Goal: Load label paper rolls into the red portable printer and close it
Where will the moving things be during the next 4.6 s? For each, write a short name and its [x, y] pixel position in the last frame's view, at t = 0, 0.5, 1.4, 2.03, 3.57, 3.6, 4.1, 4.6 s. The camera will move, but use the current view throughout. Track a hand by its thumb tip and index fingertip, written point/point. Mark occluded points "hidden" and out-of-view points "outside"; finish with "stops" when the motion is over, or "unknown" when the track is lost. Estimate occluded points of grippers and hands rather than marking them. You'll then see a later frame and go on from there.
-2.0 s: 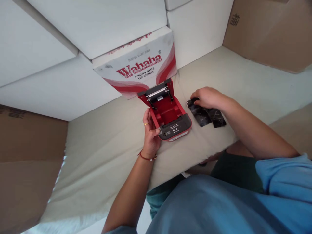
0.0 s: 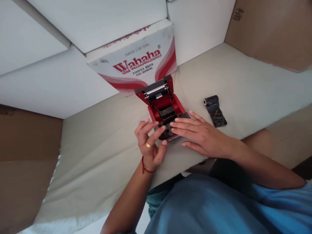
black label paper roll: [167, 114] [167, 114] [170, 127] [170, 127] [167, 116] [167, 116] [171, 112] [179, 110]
left hand: [166, 140]/[163, 127] [170, 139]/[176, 132] [155, 139]/[143, 118] [155, 129]/[142, 113] [159, 129]/[148, 107] [159, 129]/[148, 106] [159, 129]/[150, 107] [159, 129]/[150, 107]
right hand: [181, 142]/[168, 132] [170, 80]/[164, 70] [170, 122]/[174, 113] [177, 124]/[176, 120] [166, 107]/[164, 109] [167, 108]/[164, 109] [173, 109]/[165, 106] unknown

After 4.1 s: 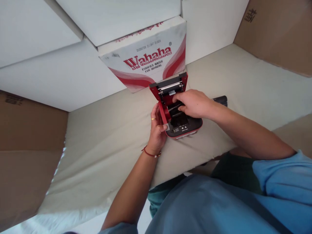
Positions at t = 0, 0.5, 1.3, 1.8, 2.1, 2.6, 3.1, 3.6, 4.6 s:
black label paper roll: [221, 101] [221, 101] [221, 107] [196, 109] [175, 111] [176, 109] [176, 112] [178, 112] [179, 122]
black label paper roll: [177, 110] [186, 108] [197, 106] stops
left hand: [168, 126]/[158, 103] [167, 126]/[159, 103] [164, 124]/[159, 104] [164, 123]/[159, 105] [164, 123]/[159, 105] [164, 123]/[159, 105] [177, 138]/[177, 126] [179, 138]/[187, 131] [160, 127]/[159, 111]

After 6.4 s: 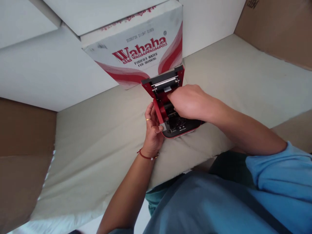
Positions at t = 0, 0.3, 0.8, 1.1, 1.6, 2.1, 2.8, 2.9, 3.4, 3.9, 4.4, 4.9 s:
black label paper roll: hidden [200, 99] [222, 100] stops
black label paper roll: [197, 101] [197, 101] [198, 103] [213, 108] [174, 108] [173, 108] [173, 111] [174, 110] [175, 117] [180, 125] [167, 100] [167, 100]
left hand: [165, 127]/[153, 103] [164, 127]/[153, 103] [164, 126]/[153, 103] [164, 127]/[154, 103] [163, 127]/[154, 104] [164, 131]/[156, 114] [182, 150]/[182, 133] [177, 145]/[180, 128] [177, 136]/[186, 130] [174, 139]/[182, 136] [159, 129]/[168, 117] [181, 136]/[168, 113]

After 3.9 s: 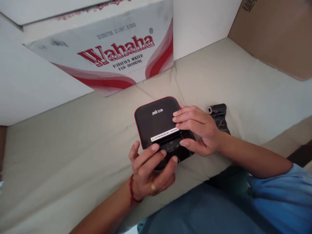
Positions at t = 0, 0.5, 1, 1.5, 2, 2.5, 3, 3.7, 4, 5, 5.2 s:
red and black portable printer: [163, 131] [163, 132] [164, 128] [156, 115] [154, 115] [148, 107] [148, 108] [148, 104] stops
black label paper roll: [172, 147] [154, 117] [154, 117] [154, 117] [154, 117] [154, 117] [154, 117] [154, 117] [154, 117] [154, 117] [152, 106]
left hand: [165, 163]/[173, 163] [145, 156]/[156, 141] [173, 158]/[156, 135] [161, 141]/[152, 120] [181, 183]/[184, 163] [185, 199]/[198, 179] [190, 208]/[199, 191] [141, 124]/[118, 90] [137, 118]/[124, 91] [137, 118]/[128, 93] [136, 119]/[128, 95]
right hand: [178, 146]/[175, 135] [177, 146]/[177, 138] [185, 147]/[168, 124] [179, 136]/[158, 114] [172, 138]/[154, 121] [168, 123]/[153, 113] [168, 123]/[155, 116] [166, 129]/[154, 118] [167, 129]/[150, 124] [151, 91]/[147, 92] [153, 97]/[152, 101]

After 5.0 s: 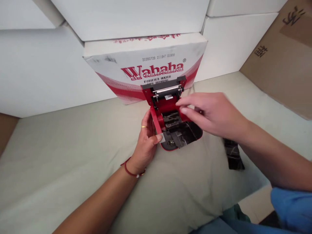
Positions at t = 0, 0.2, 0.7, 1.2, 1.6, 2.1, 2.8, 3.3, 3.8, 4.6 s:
black label paper roll: [234, 152] [234, 152] [234, 152] [233, 143] [234, 142] [194, 129] [173, 116] [170, 122] [172, 123] [176, 127]
black label paper roll: [173, 123] [172, 122] [188, 129] [198, 164] stops
left hand: [164, 135]/[155, 109] [162, 135]/[154, 110] [162, 135]/[154, 111] [161, 135]/[154, 111] [161, 135]/[154, 111] [162, 135]/[154, 111] [163, 134]/[155, 111] [163, 135]/[154, 111] [174, 152]/[178, 139] [173, 150]/[185, 144]
right hand: [183, 112]/[176, 112] [174, 114]/[172, 117] [190, 125]/[189, 124] [217, 129]/[215, 128] [226, 138]/[224, 135] [195, 127]/[193, 114] [170, 116]/[164, 112] [171, 116]/[166, 119] [199, 146]/[185, 145] [196, 99]/[184, 107]

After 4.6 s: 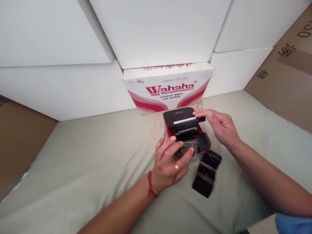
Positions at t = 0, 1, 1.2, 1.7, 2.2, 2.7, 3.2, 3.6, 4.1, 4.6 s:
black label paper roll: [187, 136] [188, 146] [188, 146] [188, 146] [188, 146] [182, 133] [233, 140] [236, 162] stops
black label paper roll: [209, 166] [209, 166] [209, 166] [209, 166] [209, 166] [209, 166] [209, 166] [212, 168] [209, 162] [181, 134]
left hand: [182, 159]/[195, 152] [175, 144]/[176, 128] [170, 149]/[177, 142] [167, 149]/[175, 146] [169, 150]/[176, 147] [169, 149]/[173, 140] [171, 152]/[174, 141] [170, 151]/[176, 141] [175, 158]/[178, 143] [187, 171]/[193, 148]
right hand: [206, 113]/[195, 119] [193, 145]/[192, 133] [200, 150]/[194, 141] [205, 151]/[198, 145] [204, 139]/[196, 137] [186, 128]/[182, 130] [230, 135]/[226, 132] [211, 152]/[208, 150] [206, 136]/[195, 129] [184, 125]/[181, 126]

